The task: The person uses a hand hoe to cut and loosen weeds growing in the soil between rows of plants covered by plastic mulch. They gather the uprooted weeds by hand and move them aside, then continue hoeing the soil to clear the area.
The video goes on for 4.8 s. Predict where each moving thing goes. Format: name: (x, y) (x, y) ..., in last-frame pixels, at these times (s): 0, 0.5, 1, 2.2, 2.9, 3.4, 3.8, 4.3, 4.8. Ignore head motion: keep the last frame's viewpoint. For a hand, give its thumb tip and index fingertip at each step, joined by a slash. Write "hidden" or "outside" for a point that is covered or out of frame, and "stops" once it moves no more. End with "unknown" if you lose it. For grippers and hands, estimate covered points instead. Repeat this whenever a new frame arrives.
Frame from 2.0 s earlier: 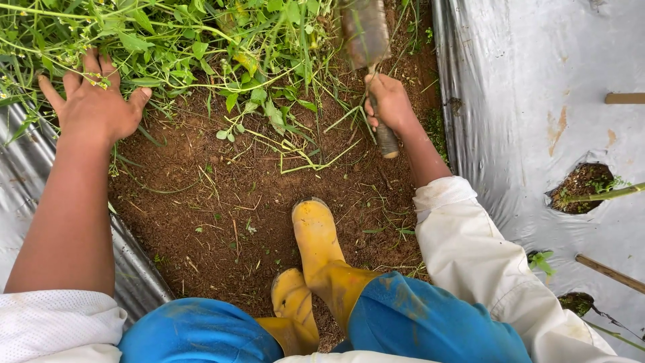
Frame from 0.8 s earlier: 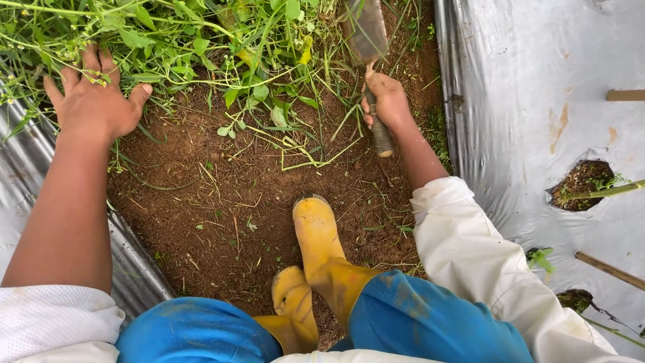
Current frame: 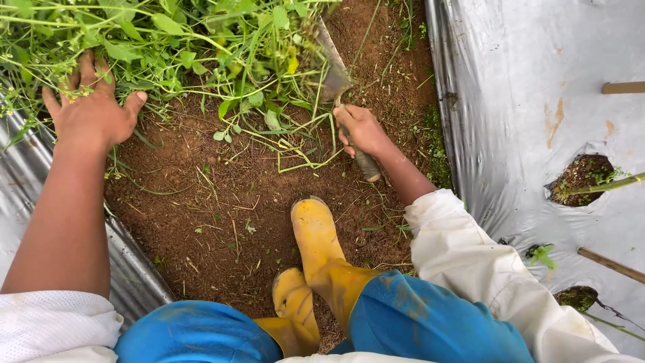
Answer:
hand hoe with flat metal blade: (338, 93) (362, 94) (365, 92) (357, 60) (365, 66) (358, 69) (360, 61) (336, 53) (335, 54)
bunch of leafy green weeds: (166, 50) (164, 54) (165, 57) (161, 60) (163, 61) (165, 62) (164, 62) (163, 63) (160, 68)
left hand: (143, 91)/(107, 69) (141, 93)/(104, 71) (139, 91)/(102, 78) (144, 98)/(112, 85) (145, 99)/(113, 83) (144, 100)/(115, 84) (146, 98)/(114, 82) (145, 99)/(116, 80) (141, 98)/(114, 88)
right hand: (335, 112)/(340, 129) (358, 115)/(356, 130) (365, 109)/(360, 124) (350, 66)/(346, 81) (365, 78)/(360, 92) (356, 78)/(355, 94) (355, 65)/(351, 83) (334, 64)/(331, 83) (330, 67)/(333, 85)

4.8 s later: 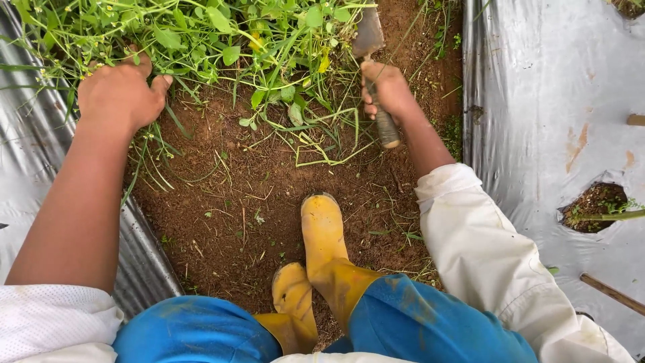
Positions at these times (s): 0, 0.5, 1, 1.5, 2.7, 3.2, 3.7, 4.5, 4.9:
hand hoe with flat metal blade: (368, 54) (357, 82) (333, 126) (420, 127) (380, 107) (385, 104) (383, 106) (371, 110) (387, 101)
bunch of leafy green weeds: (192, 46) (201, 45) (221, 53) (221, 59) (198, 59) (190, 63) (188, 61) (186, 65) (182, 68)
left hand: (169, 75)/(142, 61) (215, 87)/(154, 109) (360, 94)/(359, 52) (287, 54)/(278, 19) (259, 76)/(253, 36) (257, 80)/(235, 28) (253, 81)/(232, 31) (253, 84)/(231, 35) (252, 87)/(231, 37)
right hand: (361, 67)/(361, 85) (350, 94)/(344, 110) (325, 159)/(330, 156) (407, 156)/(399, 158) (375, 134)/(377, 145) (377, 124)/(374, 136) (380, 131)/(378, 144) (371, 137)/(370, 146) (377, 116)/(375, 128)

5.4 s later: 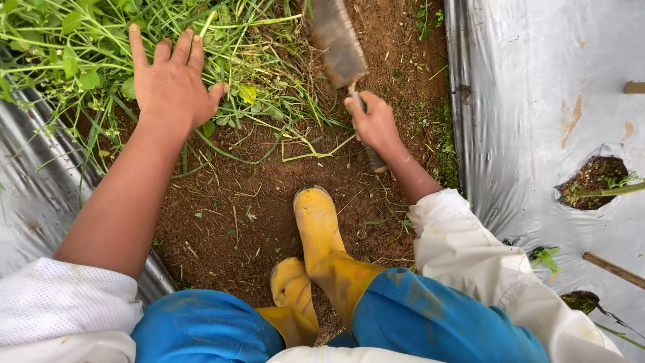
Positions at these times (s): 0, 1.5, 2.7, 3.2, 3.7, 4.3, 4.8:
hand hoe with flat metal blade: (349, 79) (364, 51) (336, 50) (323, 60) (315, 68) (316, 72) (314, 79)
left hand: (230, 86)/(201, 38) (221, 97)/(199, 51) (222, 101)/(201, 54) (221, 103)/(202, 57) stops
right hand: (350, 103)/(349, 113) (361, 66)/(360, 82) (330, 63)/(330, 75) (324, 81)/(326, 91) (314, 93)/(319, 101) (318, 99)/(323, 106) (315, 112)/(320, 113)

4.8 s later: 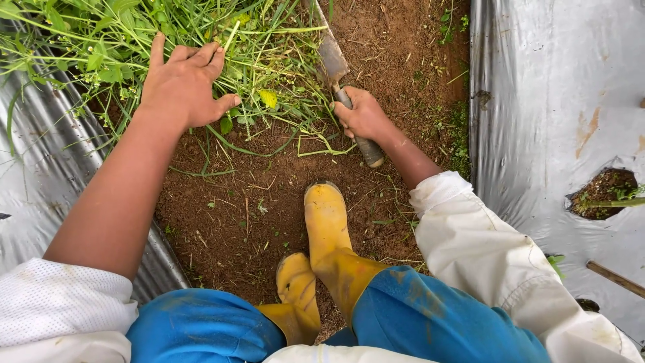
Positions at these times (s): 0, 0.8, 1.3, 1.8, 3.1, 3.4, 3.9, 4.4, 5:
hand hoe with flat metal blade: (336, 76) (362, 100) (370, 78) (375, 55) (330, 76) (318, 100) (364, 107) (356, 46) (330, 48)
bunch of leafy green weeds: (179, 61) (177, 61) (178, 62) (175, 67) (185, 65) (185, 69) (176, 72) stops
left hand: (243, 98)/(226, 51) (240, 91)/(222, 51) (239, 101)/(224, 56) (239, 112)/(222, 70) (220, 91)/(224, 72) (250, 85)/(244, 55) (238, 88)/(228, 50) (229, 94)/(215, 72) (223, 104)/(210, 82)
right hand: (334, 108)/(339, 110) (359, 138)/(364, 138) (372, 98)/(375, 112) (371, 65)/(372, 81) (333, 103)/(337, 115) (319, 132)/(325, 139) (367, 128)/(365, 141) (360, 60)/(365, 79) (334, 59)/(339, 78)

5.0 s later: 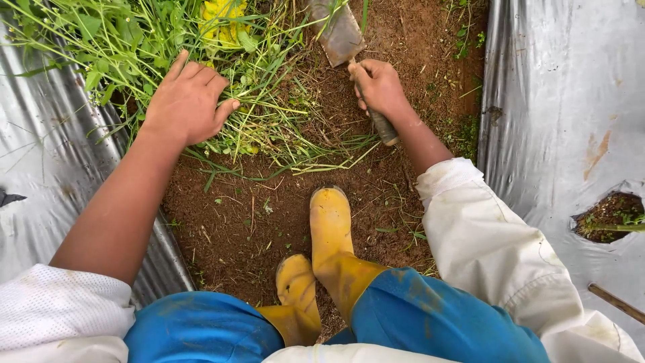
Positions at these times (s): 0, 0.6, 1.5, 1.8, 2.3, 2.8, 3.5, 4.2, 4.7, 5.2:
hand hoe with flat metal blade: (349, 56) (364, 52) (364, 43) (354, 52) (340, 57) (325, 74) (337, 54) (352, 54) (348, 45) (327, 56)
bunch of leafy green weeds: (193, 71) (190, 71) (189, 67) (187, 71) (187, 70) (184, 71) (183, 76) stops
left hand: (240, 103)/(228, 81) (237, 104)/(223, 85) (237, 110)/(219, 94) (234, 112)/(217, 94) (231, 109)/(214, 103) (233, 112)/(214, 105) (229, 118)/(209, 115) (234, 121)/(210, 121) stops
right hand: (351, 67)/(355, 86) (355, 65)/(357, 81) (359, 51)/(358, 67) (348, 61)/(350, 77) (344, 71)/(346, 86) (330, 97)/(334, 107) (334, 72)/(337, 82) (340, 71)/(345, 76) (335, 56)/(337, 65) (332, 82)/(340, 90)

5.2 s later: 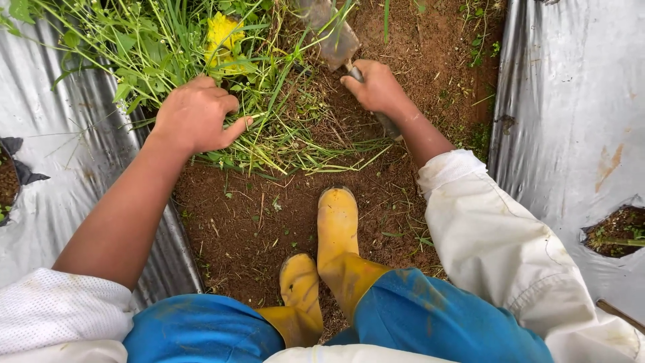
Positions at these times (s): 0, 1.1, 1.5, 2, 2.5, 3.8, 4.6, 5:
hand hoe with flat metal blade: (344, 57) (324, 89) (327, 118) (405, 79) (360, 82) (328, 64) (316, 79) (308, 119)
bunch of leafy green weeds: (202, 75) (204, 67) (205, 66) (200, 73) (197, 75) (190, 82) (189, 77) (188, 72)
left hand: (250, 119)/(228, 115) (290, 115)/(269, 84) (295, 108)/(290, 65) (276, 109)/(266, 78) (271, 115)/(250, 98) (265, 131)/(236, 117) (278, 134)/(262, 82) (286, 122)/(275, 59)
right hand: (347, 83)/(355, 91) (326, 129)/(326, 130) (333, 160)/(338, 162) (404, 89)/(397, 107) (363, 96)/(371, 112) (334, 77)/(337, 94) (320, 110)/(326, 119) (317, 153)/(323, 151)

